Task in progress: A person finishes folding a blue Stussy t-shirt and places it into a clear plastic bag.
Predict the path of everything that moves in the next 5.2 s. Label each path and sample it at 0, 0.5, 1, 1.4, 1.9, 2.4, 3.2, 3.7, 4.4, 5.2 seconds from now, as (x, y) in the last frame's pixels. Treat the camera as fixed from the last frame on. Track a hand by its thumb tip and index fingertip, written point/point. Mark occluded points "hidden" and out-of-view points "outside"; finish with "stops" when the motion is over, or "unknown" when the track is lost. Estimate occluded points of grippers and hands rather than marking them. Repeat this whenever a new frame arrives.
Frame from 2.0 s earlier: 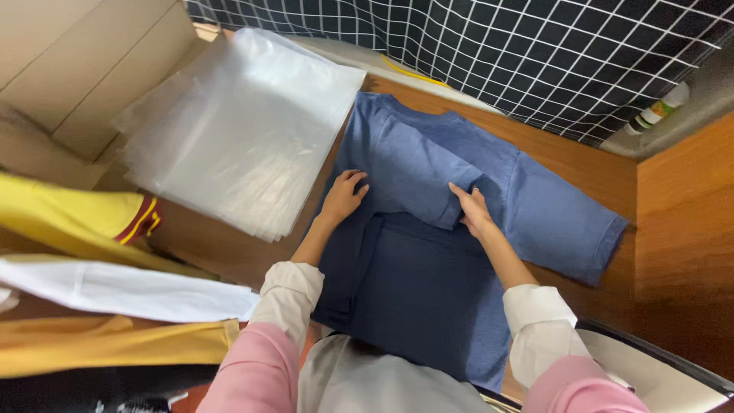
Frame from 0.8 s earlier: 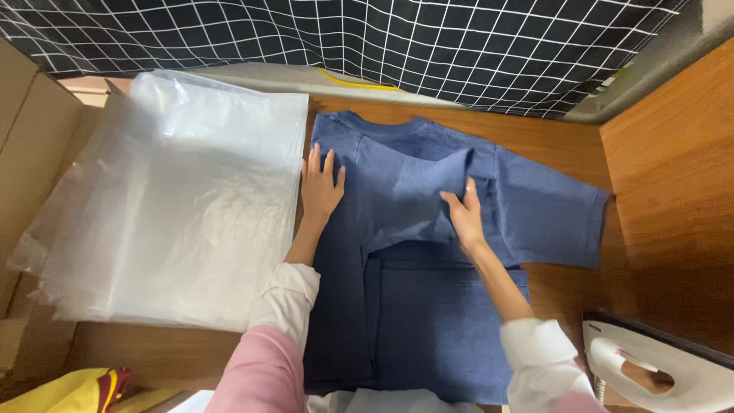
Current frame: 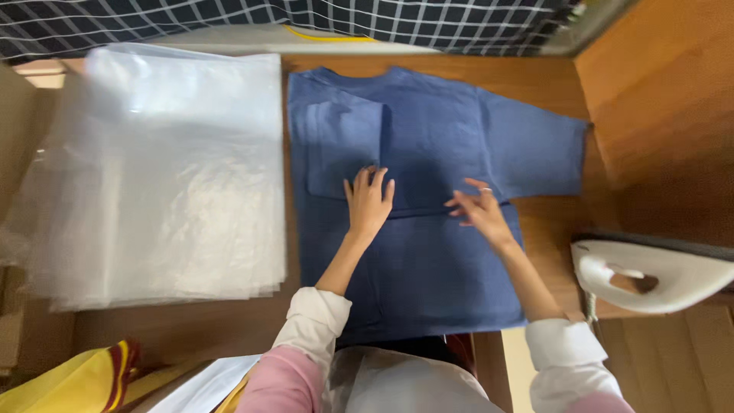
blue t-shirt: (404, 195) (409, 200) (392, 202) (392, 196) (381, 206) (373, 213) (374, 217) (370, 211) (363, 201) (366, 200)
left hand: (392, 183)/(386, 171) (457, 216)/(447, 204) (458, 245)/(447, 235) (460, 234)/(440, 215) (443, 219)/(436, 208) (383, 243)/(372, 235) (299, 219)/(306, 218) (281, 176)/(271, 189) (274, 157)/(251, 157) (354, 143)/(352, 133)
right hand: (456, 193)/(465, 181) (497, 254)/(509, 239) (501, 252)/(484, 238) (540, 179)/(518, 183) (536, 115)/(508, 102) (451, 117)/(425, 118) (306, 216)/(299, 175) (369, 185)/(367, 167) (351, 142)/(350, 117) (419, 129)/(426, 116)

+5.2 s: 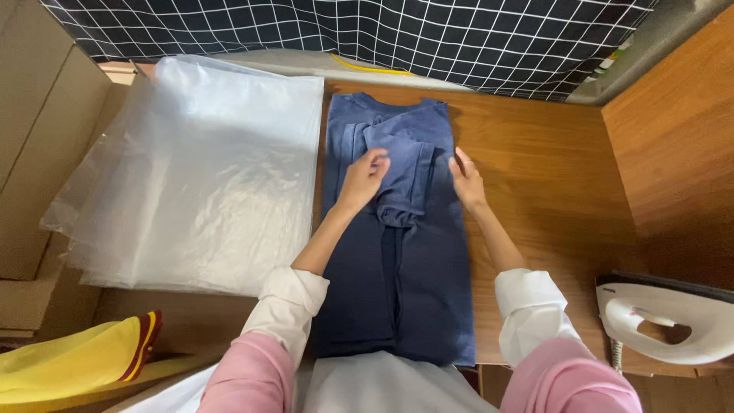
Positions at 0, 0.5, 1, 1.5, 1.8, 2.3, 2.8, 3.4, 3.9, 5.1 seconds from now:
blue t-shirt: (393, 218) (392, 224) (398, 235) (398, 249) (405, 274) (409, 264) (406, 205) (392, 181) (388, 182) (395, 172)
left hand: (388, 163)/(387, 154) (359, 217)/(354, 197) (355, 284)/(352, 259) (337, 312)/(333, 299) (339, 343)/(338, 335) (321, 275)/(330, 279) (328, 153)/(336, 157) (336, 145)/(326, 142) (345, 160)/(328, 156) (397, 188)/(390, 172)
right hand: (449, 159)/(456, 148) (431, 209)/(441, 185) (439, 278)/(454, 248) (448, 329)/(452, 312) (459, 341)/(451, 329) (504, 282)/(492, 271) (497, 171)/(487, 163) (455, 156)/(459, 149) (440, 175)/(451, 172) (396, 200)/(396, 173)

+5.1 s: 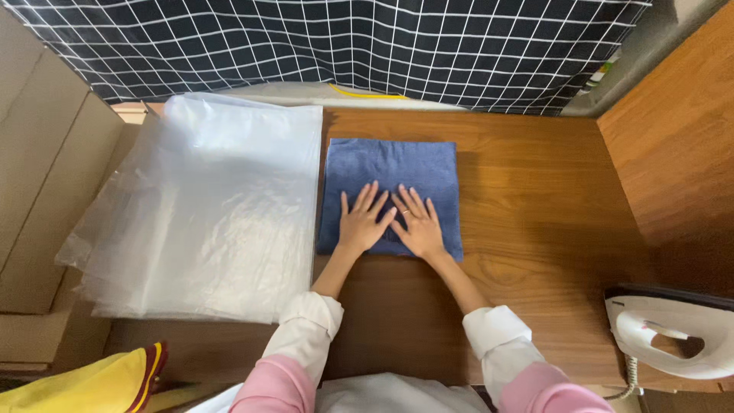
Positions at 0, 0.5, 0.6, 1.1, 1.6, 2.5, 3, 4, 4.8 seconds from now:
blue t-shirt: (391, 195) (389, 197) (389, 197) (413, 196) (481, 202) stops
clear plastic zip bag: hidden (219, 207) (219, 207) (224, 213) (283, 192) (351, 170) (340, 160) (350, 256) (363, 269)
left hand: (394, 211)/(387, 194) (289, 210)/(268, 197) (281, 210)/(267, 201) (266, 208)/(260, 215) (321, 197)/(317, 188) (363, 229)/(358, 229) (338, 201)/(334, 199) (318, 182)/(308, 176) (354, 187)/(359, 187)
right hand: (394, 223)/(393, 196) (367, 208)/(367, 185) (344, 218)/(341, 198) (364, 211)/(365, 190) (429, 202)/(432, 188) (382, 162)/(406, 156) (398, 186)/(394, 170) (417, 202)/(416, 189) (350, 191)/(354, 186)

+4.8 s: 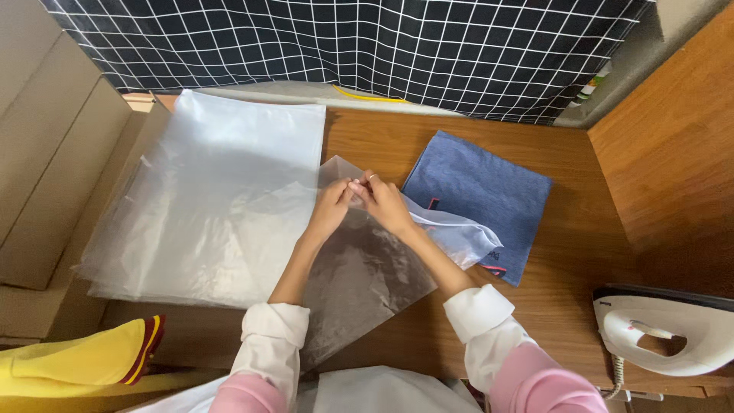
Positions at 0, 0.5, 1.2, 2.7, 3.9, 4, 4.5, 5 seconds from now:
clear plastic zip bag: (361, 264) (338, 258) (351, 262) (315, 207) (319, 206) (314, 205) (305, 200) (307, 201)
left hand: (356, 184)/(360, 185) (272, 168)/(274, 167) (314, 170)/(320, 167) (357, 185)/(359, 188) (370, 211)/(368, 214) (372, 211)/(369, 212) (381, 217)/(375, 206) (396, 210)/(377, 211)
right hand: (352, 188)/(356, 184) (413, 193)/(416, 195) (387, 208)/(391, 199) (366, 200)/(374, 187) (411, 199)/(410, 187) (422, 214)/(427, 197) (439, 234)/(455, 206) (440, 231)/(455, 206)

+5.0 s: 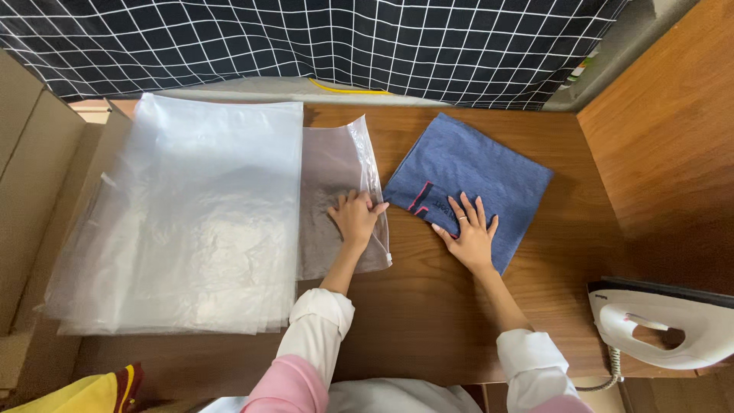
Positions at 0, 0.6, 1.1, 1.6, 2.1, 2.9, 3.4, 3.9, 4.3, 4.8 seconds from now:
blue t-shirt: (470, 187) (469, 189) (439, 170) (434, 170) (429, 172) (422, 179) (416, 182) (406, 187) (409, 191) (414, 205)
clear plastic zip bag: (292, 204) (295, 206) (293, 208) (296, 208) (293, 207) (286, 213) (270, 232) (268, 249) (268, 243) (281, 226)
left hand: (387, 208)/(368, 210) (393, 212)/(373, 209) (390, 219)/(387, 206) (401, 242)/(386, 243) (407, 251)/(393, 239) (399, 257)/(394, 236) (414, 260)/(403, 240) (437, 254)/(420, 238) (418, 204)/(405, 193) (410, 211)/(406, 206)
right hand: (435, 228)/(449, 200) (431, 229)/(447, 199) (427, 174)/(415, 163) (456, 215)/(474, 224) (395, 217)/(395, 222) (421, 222)/(422, 227) (446, 216)/(445, 224) (428, 219)/(433, 223) (481, 227)/(487, 235) (487, 227)/(493, 223)

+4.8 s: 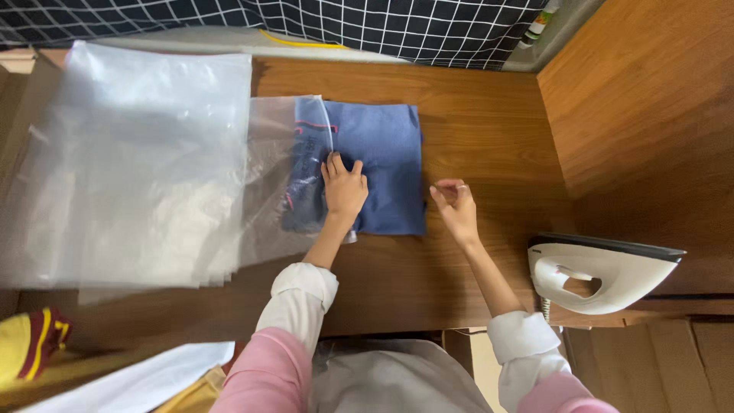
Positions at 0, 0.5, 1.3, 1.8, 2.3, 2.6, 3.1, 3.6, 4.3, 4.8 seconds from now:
blue t-shirt: (358, 168) (350, 232) (339, 261) (322, 248) (285, 219) (287, 221) (292, 231) (293, 227) (290, 201) (291, 202)
clear plastic zip bag: (224, 189) (245, 188) (257, 189) (241, 170) (231, 148) (238, 153) (235, 163) (237, 157) (244, 157) (250, 150)
left hand: (360, 175)/(355, 169) (347, 227)/(346, 222) (372, 225)/(357, 206) (347, 208)/(334, 189) (292, 176)/(272, 163) (303, 191)/(291, 175) (222, 261)/(233, 271) (210, 266)/(216, 268) (271, 232)/(269, 234) (331, 219)/(321, 207)
right hand: (430, 189)/(437, 185) (406, 193)/(407, 183) (385, 189)/(383, 189) (364, 171)/(364, 173) (367, 189)/(367, 191) (376, 187)/(376, 185) (287, 257)/(269, 253) (266, 258)/(252, 244) (293, 236)/(290, 232) (363, 178)/(371, 182)

